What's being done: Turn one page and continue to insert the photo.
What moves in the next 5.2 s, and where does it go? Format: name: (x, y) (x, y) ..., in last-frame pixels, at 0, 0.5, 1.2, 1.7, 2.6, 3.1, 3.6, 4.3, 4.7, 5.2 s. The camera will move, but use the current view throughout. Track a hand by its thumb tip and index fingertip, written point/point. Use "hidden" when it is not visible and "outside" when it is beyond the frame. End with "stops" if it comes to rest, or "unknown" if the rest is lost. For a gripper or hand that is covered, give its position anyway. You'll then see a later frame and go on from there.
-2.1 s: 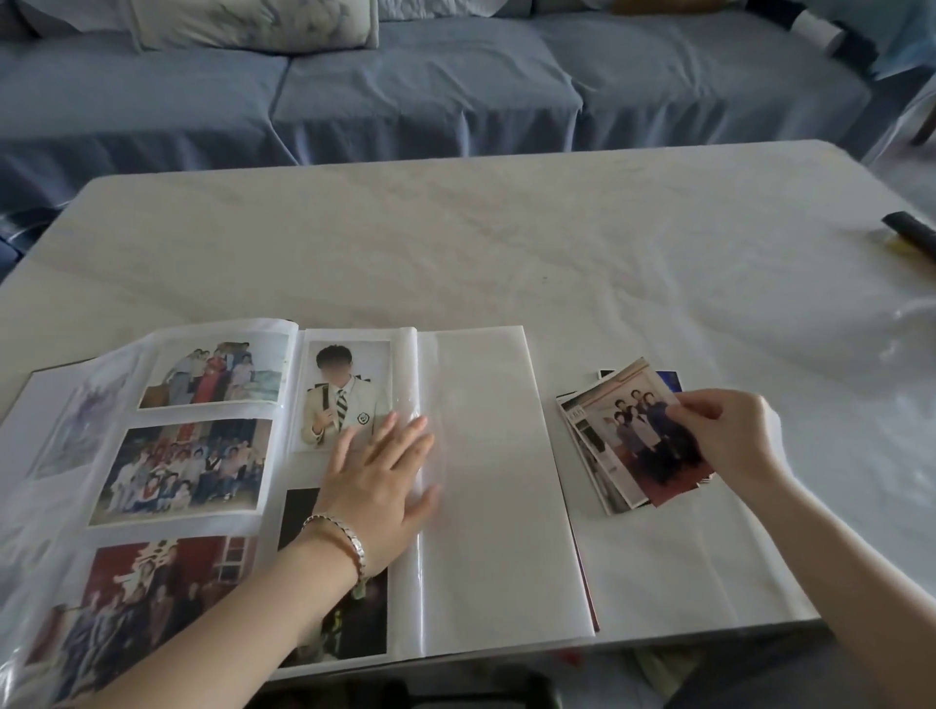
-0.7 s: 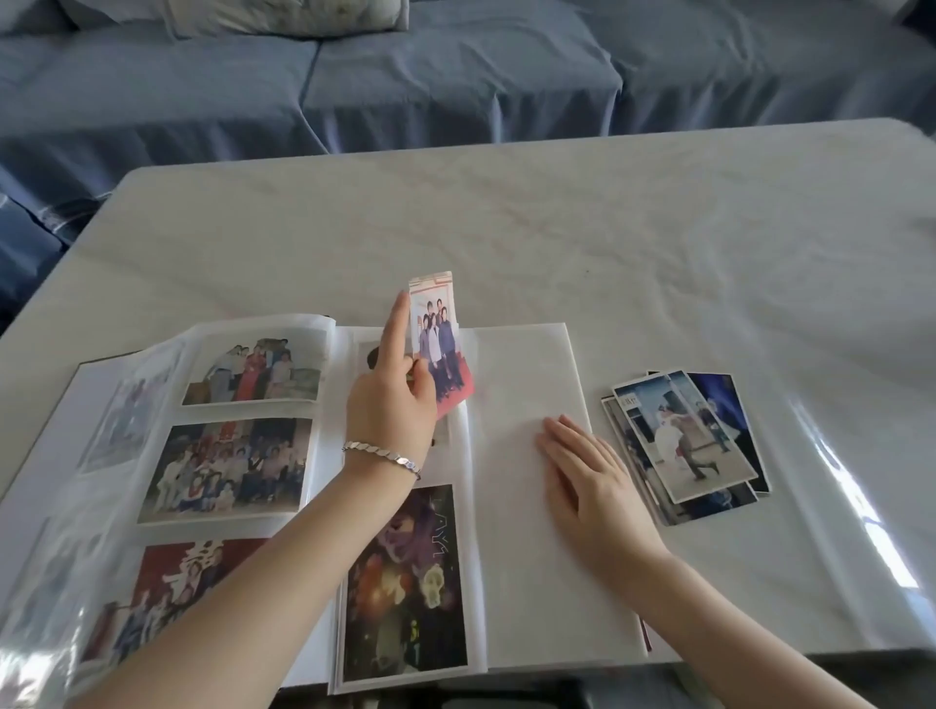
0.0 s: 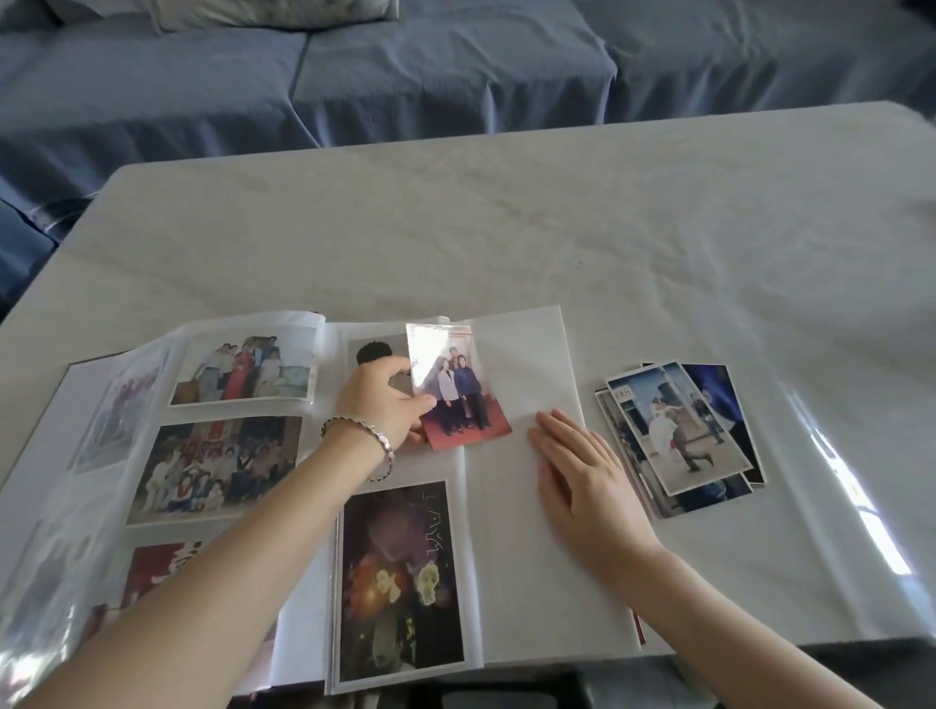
family photo with red carpet: (455, 384) (484, 384) (530, 382) stops
wedding couple photo: (677, 427) (677, 427) (677, 427) (677, 427) (663, 424) (656, 398) (494, 462) (436, 461) (456, 489) (446, 543)
left hand: (429, 397)/(416, 363) (460, 383)/(436, 337) (490, 410)/(486, 362) (473, 389)/(494, 394) (495, 404)/(492, 354) (461, 487)/(496, 447) (481, 463)/(457, 449) (424, 500)/(412, 424) (440, 510)/(423, 437) (442, 546)/(383, 445)
right hand: (542, 465)/(533, 434) (543, 465)/(532, 431) (569, 483)/(566, 440) (569, 483)/(565, 445) (658, 422)/(703, 389) (690, 376)/(672, 370) (528, 450)/(526, 420) (563, 505)/(553, 469) stops

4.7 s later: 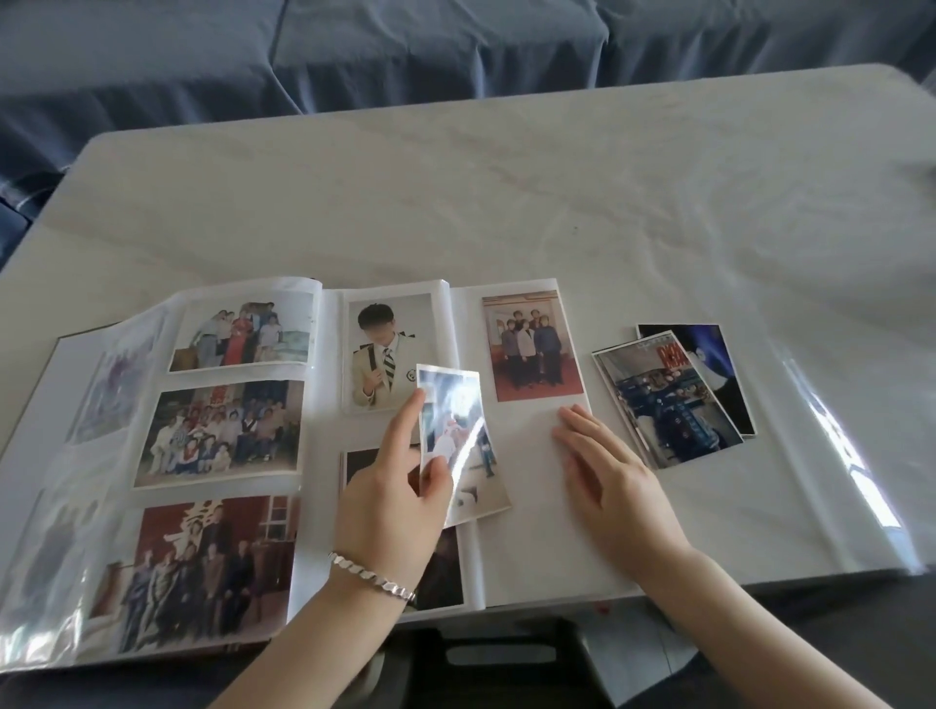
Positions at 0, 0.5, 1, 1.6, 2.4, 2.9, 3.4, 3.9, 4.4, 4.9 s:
wedding couple photo: (461, 444) (452, 497) (469, 504) (510, 519) (531, 508) (560, 510) (569, 506) (573, 510) (573, 511) (559, 526)
left hand: (445, 466)/(426, 396) (448, 501)/(386, 406) (464, 507)/(406, 402) (472, 461)/(464, 420) (481, 503)/(483, 491) (504, 506)/(508, 496) (518, 508)/(515, 497) (525, 512)/(517, 487) (510, 508)/(523, 492) (377, 432)/(347, 393)
right hand: (565, 460)/(553, 428) (566, 462)/(554, 430) (566, 462)/(553, 431) (562, 462)/(550, 427) (582, 407)/(561, 378) (580, 407)/(561, 376) (578, 403)/(559, 374) (578, 404)/(558, 373) (569, 411)/(558, 370) (494, 487)/(496, 413)

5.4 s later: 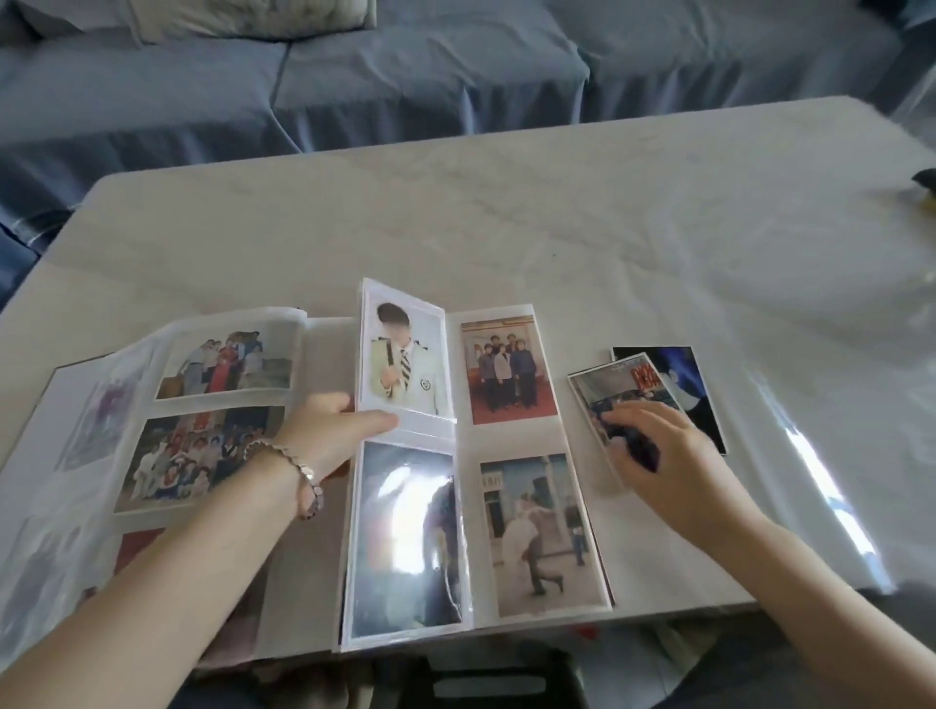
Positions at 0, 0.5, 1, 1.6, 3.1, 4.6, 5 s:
dark group photo with red sign: (626, 395) (643, 418) (651, 403) (507, 382) (402, 354) (371, 361) (370, 361)
left hand: (399, 417)/(391, 414) (529, 466)/(533, 422) (508, 470)/(515, 441) (452, 385)/(462, 385) (351, 418)/(326, 369) stops
right hand: (608, 448)/(597, 414) (636, 449)/(673, 408) (691, 407)/(685, 398) (562, 377)/(552, 362) (446, 361)/(457, 368) (435, 352)/(432, 357) (388, 370)/(375, 345)

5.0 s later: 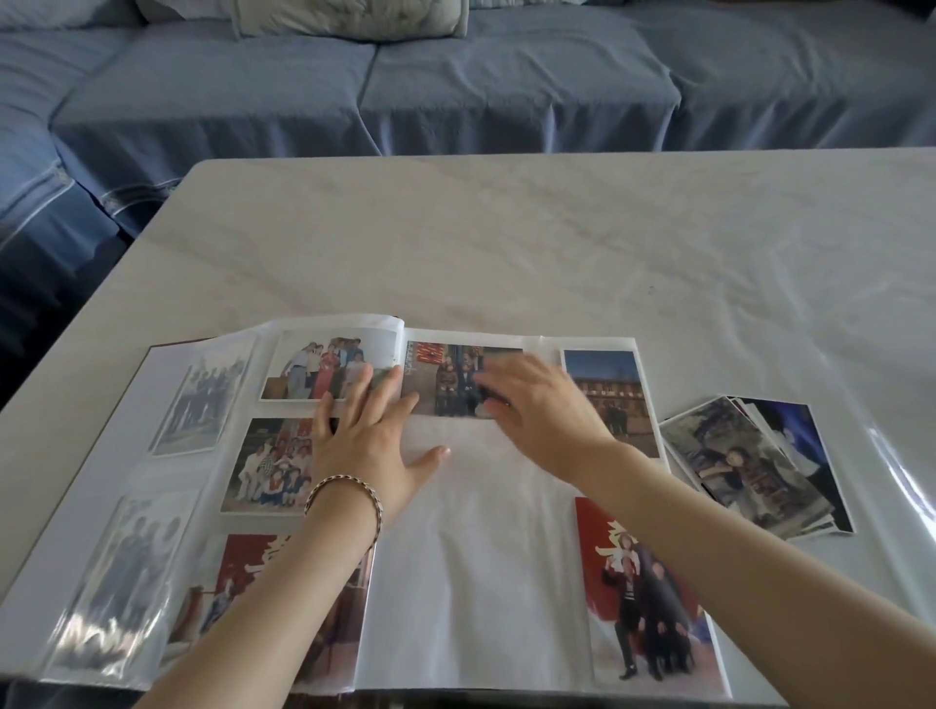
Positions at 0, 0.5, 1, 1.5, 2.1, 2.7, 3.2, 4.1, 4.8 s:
photo of person in dark jacket: (746, 466) (746, 466) (760, 461) (642, 495) (634, 504) (639, 476) (623, 483) (583, 495) (502, 481)
right hand: (488, 394)/(474, 365) (678, 442)/(683, 419) (713, 470)/(715, 457) (612, 534)/(605, 488) (619, 457)/(620, 450) (622, 446)/(641, 431) (597, 450)/(626, 426) (648, 495)/(643, 459) (563, 463)/(557, 448)

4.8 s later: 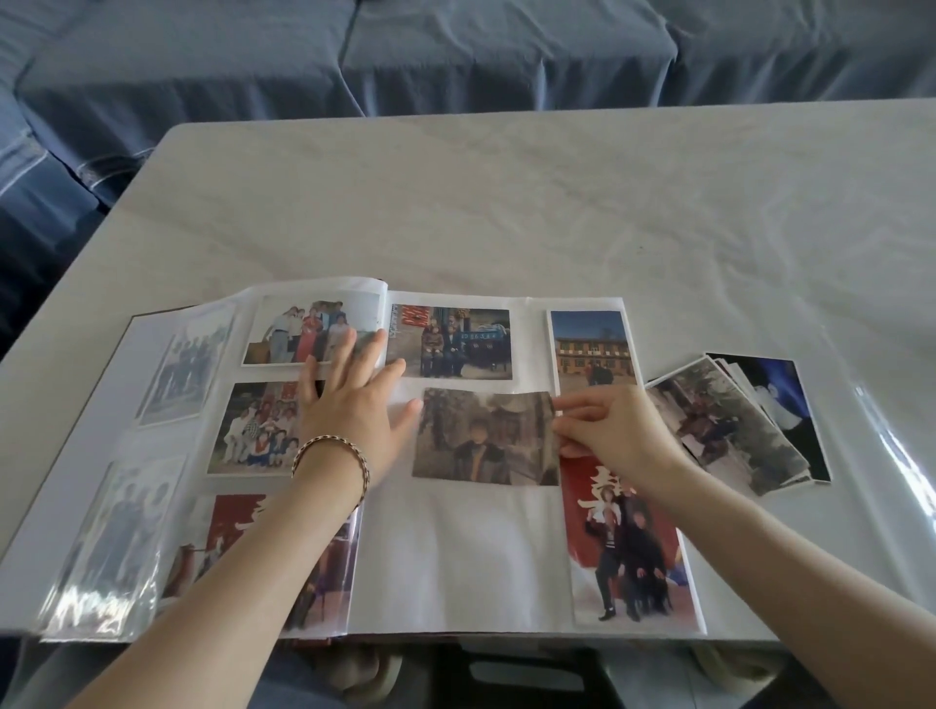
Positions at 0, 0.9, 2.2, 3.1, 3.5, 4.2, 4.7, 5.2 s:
photo of person in dark jacket: (486, 437) (452, 437) stops
horse rider photo: (727, 428) (727, 428) (734, 398) (616, 478) (636, 523) (587, 576) (583, 572) (524, 571)
left hand: (418, 389)/(404, 351) (411, 387)/(405, 353) (402, 422)/(408, 388) stops
right hand: (548, 421)/(542, 406) (503, 426)/(510, 429) (746, 426)/(738, 432) (592, 436)/(593, 389) (593, 468)/(589, 416) (529, 559)/(538, 514) (637, 528)/(622, 501) (581, 510)/(568, 504)

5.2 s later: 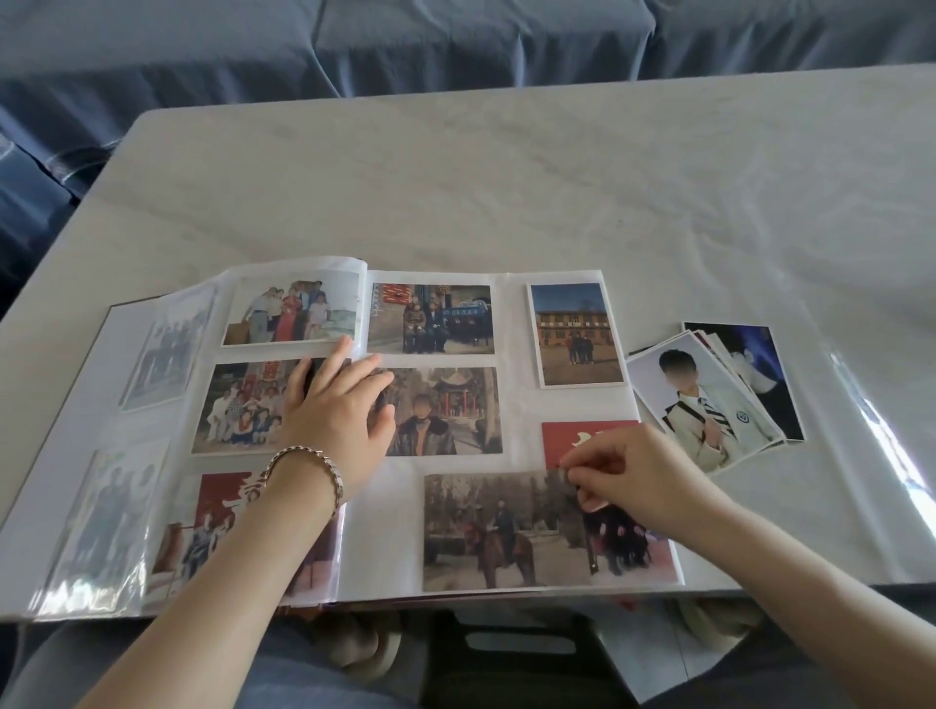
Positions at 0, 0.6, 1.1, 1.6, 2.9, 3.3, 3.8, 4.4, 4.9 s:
horse rider photo: (506, 531) (469, 528) (428, 532) (425, 533) (445, 531) hidden hidden hidden hidden
photo album with plastic sleeve pages: (352, 418) (352, 418) (352, 418) (352, 418) (368, 415) (352, 421) (371, 422) (349, 426) (349, 426)
left hand: (387, 397)/(391, 366) (387, 396)/(392, 366) (387, 397)/(392, 366) (387, 396)/(392, 366) (556, 335)/(543, 361) (357, 306)/(367, 322) (42, 353)/(44, 318) (280, 399)/(272, 343) (385, 377)/(361, 323)
right hand: (563, 476)/(550, 470) (539, 492)/(526, 493) (491, 491)/(508, 492) (500, 490)/(513, 495) (563, 409)/(564, 391) (563, 395)/(571, 347) (289, 428)/(275, 370) (411, 430)/(393, 404) (565, 427)/(561, 381)

